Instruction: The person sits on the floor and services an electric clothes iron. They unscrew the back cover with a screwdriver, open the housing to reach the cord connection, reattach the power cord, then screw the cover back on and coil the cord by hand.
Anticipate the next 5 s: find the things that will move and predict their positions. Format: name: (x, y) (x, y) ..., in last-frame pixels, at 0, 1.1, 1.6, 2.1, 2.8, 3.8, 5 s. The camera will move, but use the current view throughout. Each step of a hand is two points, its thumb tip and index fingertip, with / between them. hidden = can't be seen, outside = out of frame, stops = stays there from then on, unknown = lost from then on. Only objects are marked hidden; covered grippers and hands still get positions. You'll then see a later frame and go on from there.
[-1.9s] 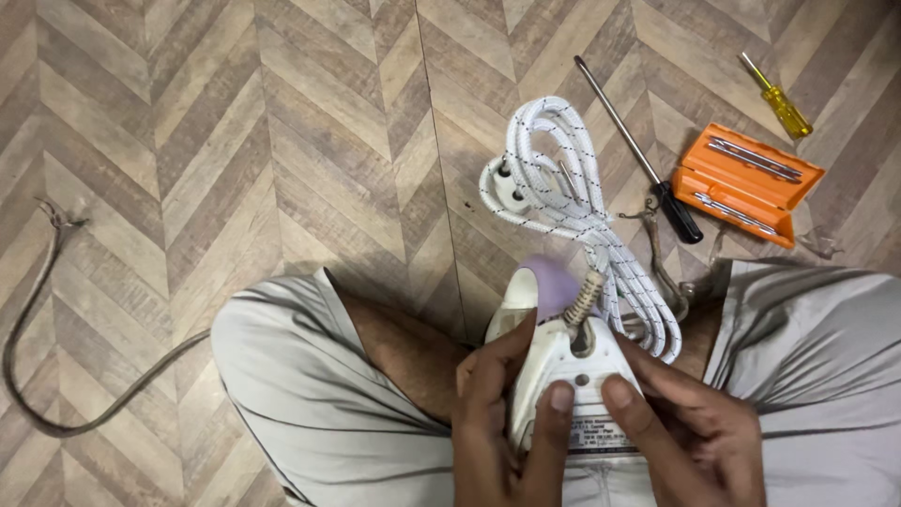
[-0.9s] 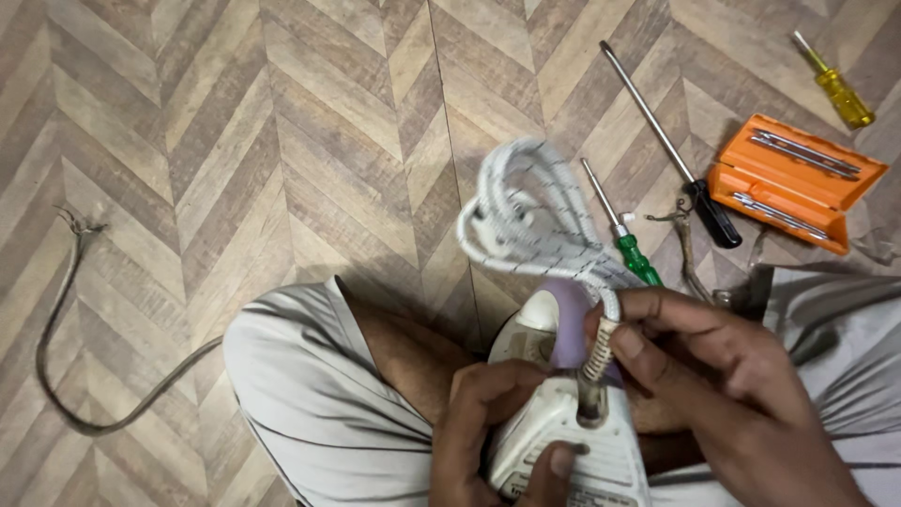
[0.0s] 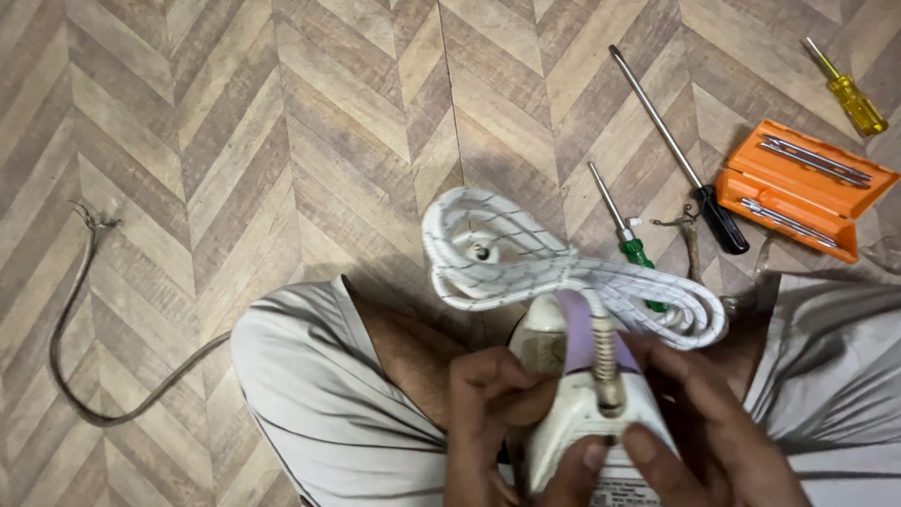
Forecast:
white and purple clothes iron: (566, 366) (543, 353) (540, 356) (615, 330) (589, 331) (588, 344) (558, 328)
white iron back cover with label: (602, 451) (542, 415) (549, 420) (685, 331) (656, 326) (660, 348) (605, 377)
coiled white braided power cord: (563, 270) (528, 247) (504, 260) (522, 221) (473, 266) (477, 273) (427, 290)
left hand: (597, 437)/(529, 379) (513, 372)/(526, 365) (461, 363)/(511, 352) (614, 346)/(584, 255) (604, 367)/(599, 284) (598, 384)/(599, 294) (528, 401)/(531, 318)
right hand: (629, 420)/(643, 337) (563, 397)/(569, 350) (521, 425)/(553, 340) (665, 315)/(623, 278) (637, 411)/(658, 240) (634, 418)/(672, 277) (590, 440)/(680, 288)

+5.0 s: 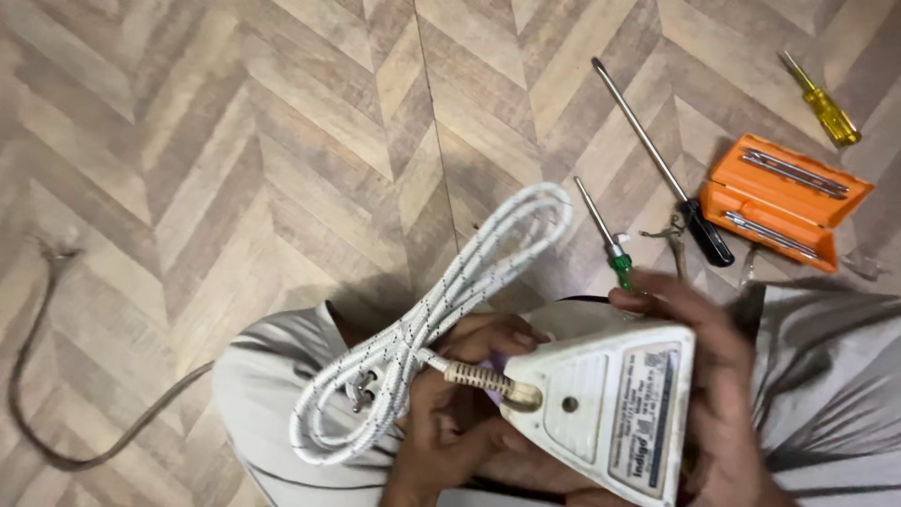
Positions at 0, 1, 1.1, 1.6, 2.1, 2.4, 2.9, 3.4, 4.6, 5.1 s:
white and purple clothes iron: (556, 359) (500, 366) (499, 365) (519, 370) (548, 356) (580, 340) (574, 365) (518, 285) (534, 271) (536, 295)
white iron back cover with label: (605, 408) (526, 358) (523, 358) (548, 369) (579, 357) (648, 328) (619, 386) (539, 311) (567, 312) (625, 322)
coiled white braided power cord: (420, 324) (390, 273) (388, 273) (397, 269) (407, 273) (450, 257) (481, 259) (462, 177) (485, 187) (497, 189)
left hand: (529, 439)/(527, 347) (441, 372)/(456, 281) (437, 374)/(456, 280) (495, 366)/(485, 296) (527, 386)/(512, 293) (584, 348)/(489, 298) (550, 367)/(587, 318) (502, 303)/(508, 255) (501, 293)/(521, 252) (526, 295)/(530, 251)
right hand: (593, 475)/(677, 315) (507, 438)/(597, 280) (501, 460)/(600, 281) (520, 434)/(624, 293) (566, 423)/(614, 288) (634, 397)/(684, 259) (595, 406)/(680, 356) (558, 323)/(567, 268) (526, 354)/(603, 255) (576, 361)/(654, 259)

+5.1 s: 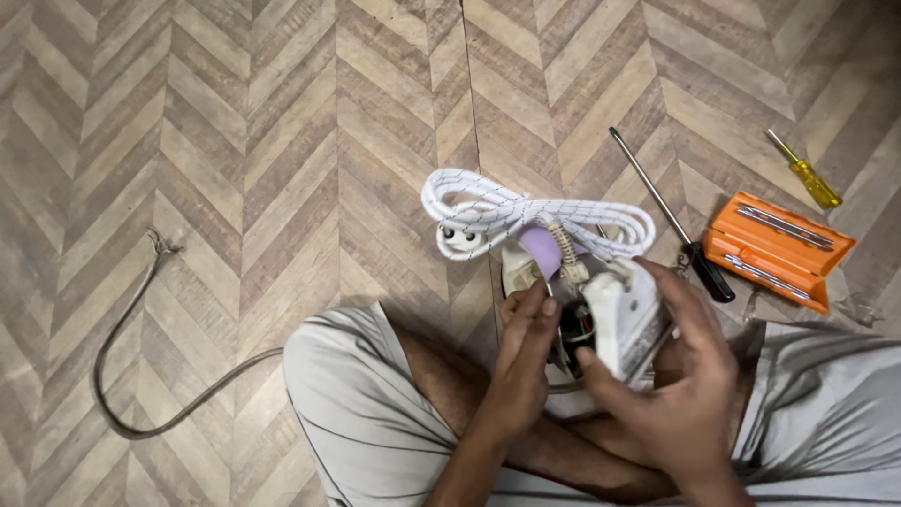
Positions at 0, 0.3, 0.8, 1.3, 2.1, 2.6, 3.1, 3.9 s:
white and purple clothes iron: (556, 303) (571, 305) (571, 321) (553, 333) (558, 320) (542, 307) (524, 280) (540, 285)
white iron back cover with label: (628, 318) (714, 319) (748, 339) (646, 322) hidden hidden (581, 324) (581, 324)
coiled white braided power cord: (528, 214) (535, 214) (524, 216) (516, 218) (555, 214) (595, 235) (606, 225) (630, 204)
left hand: (547, 305)/(552, 275) (547, 308)/(553, 275) (526, 313)/(555, 288) (500, 309)/(523, 301) (540, 299)/(564, 294) (526, 265)/(485, 230) (537, 265)/(524, 235) (547, 273)/(537, 243)
right hand: (587, 353)/(651, 268) (685, 353)/(710, 276) (817, 349)/(748, 261) (679, 324)/(656, 297) (695, 295)/(694, 263) (592, 255)/(563, 236) (593, 231)/(573, 211) (638, 224)/(589, 236)

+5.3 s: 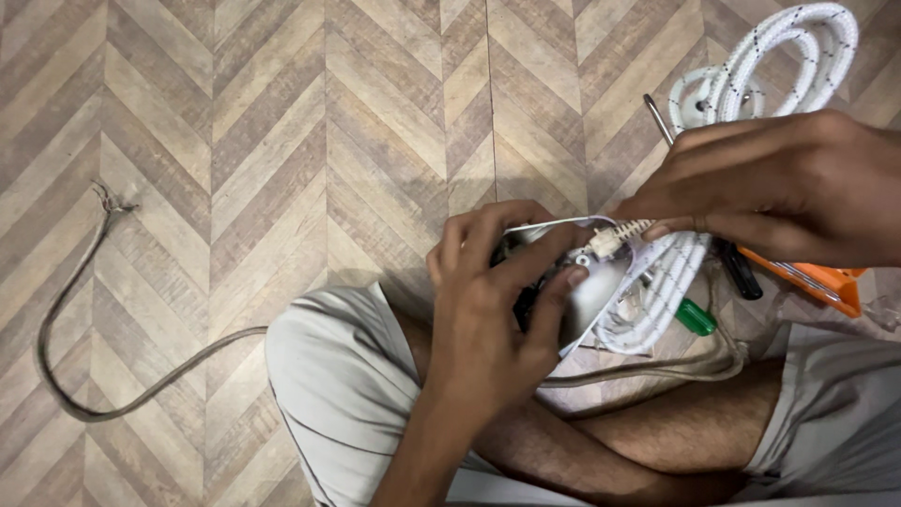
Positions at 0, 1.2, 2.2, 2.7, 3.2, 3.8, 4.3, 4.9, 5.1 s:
white and purple clothes iron: (570, 286) (543, 287) (543, 281) (547, 283) (547, 284) (572, 295) (571, 303) (592, 303) (593, 300)
coiled white braided power cord: (718, 155) (703, 126) (716, 169) (704, 194) (703, 163) (707, 178) (698, 221) (735, 220) (750, 199)
left hand: (574, 276)/(580, 231) (549, 270)/(538, 226) (550, 264)/(541, 223) (555, 270)/(555, 221) (559, 272)/(559, 229) (586, 277)/(578, 233) (599, 297)/(584, 257) (631, 320)/(611, 295) (639, 322)/(619, 299)
right hand: (685, 233)/(624, 207) (607, 252)/(591, 194) (597, 229)/(635, 200) (616, 218)/(627, 216) (620, 246)/(622, 217) (634, 241)/(611, 204) (656, 248)/(636, 237) (705, 290)/(685, 265) (722, 293)/(705, 270)

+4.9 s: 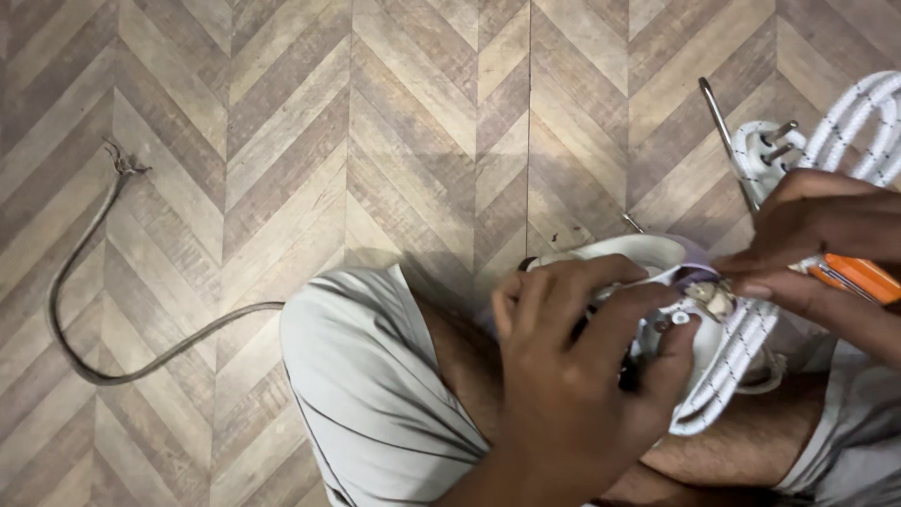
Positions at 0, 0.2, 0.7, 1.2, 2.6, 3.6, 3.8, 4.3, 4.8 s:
white and purple clothes iron: (641, 310) (642, 307) (650, 301) (647, 303) (611, 321) (555, 296) (565, 304) (579, 306) (586, 309)
white iron back cover with label: hidden hidden hidden hidden hidden (635, 317) (639, 314) (725, 323) (817, 376)
coiled white braided power cord: (795, 225) (812, 203) (827, 350) (843, 324) (761, 224) (666, 174) (683, 181) (699, 189) (701, 193)
left hand: (683, 332)/(665, 303) (693, 334)/(675, 309) (717, 352)/(701, 316) (717, 339)/(704, 311) (630, 315)/(613, 275) (568, 265)/(548, 235) (584, 269)/(567, 239) (609, 281)/(584, 247) (614, 285)/(590, 251)
right hand: (751, 298)/(732, 270) (766, 302)/(750, 276) (779, 312)/(766, 289) (807, 320)/(807, 295) (750, 277)/(710, 248) (649, 318)/(663, 310) (659, 317)/(670, 310) (760, 325)/(761, 293) outside/(817, 304)

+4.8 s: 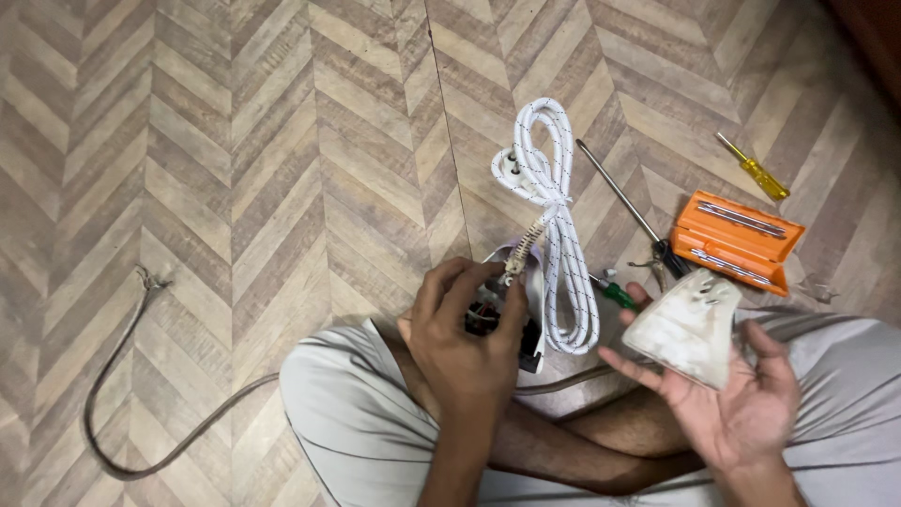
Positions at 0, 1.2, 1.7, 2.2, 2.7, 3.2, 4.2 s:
white and purple clothes iron: (504, 310) (535, 310) (558, 295) (566, 279) (561, 285) (558, 293) (558, 293)
white iron back cover with label: (687, 328) (610, 267) (626, 238) (657, 212) (609, 260) (597, 266) (604, 267)
coiled white braided power cord: (555, 214) (547, 197) (520, 177) (510, 175) (494, 186) (496, 194) (486, 200)
left hand: (519, 289)/(496, 268) (533, 263)/(512, 279) (559, 242)/(567, 215) (556, 227)/(555, 207) (548, 232)/(545, 212) (535, 230)/(542, 212) (537, 231)/(547, 207)
right hand: (754, 324)/(678, 277) (623, 316)/(551, 237) (654, 265)/(582, 215) (629, 249)/(624, 158) (581, 281)/(605, 211) (568, 281)/(598, 228) (588, 300)/(588, 221)

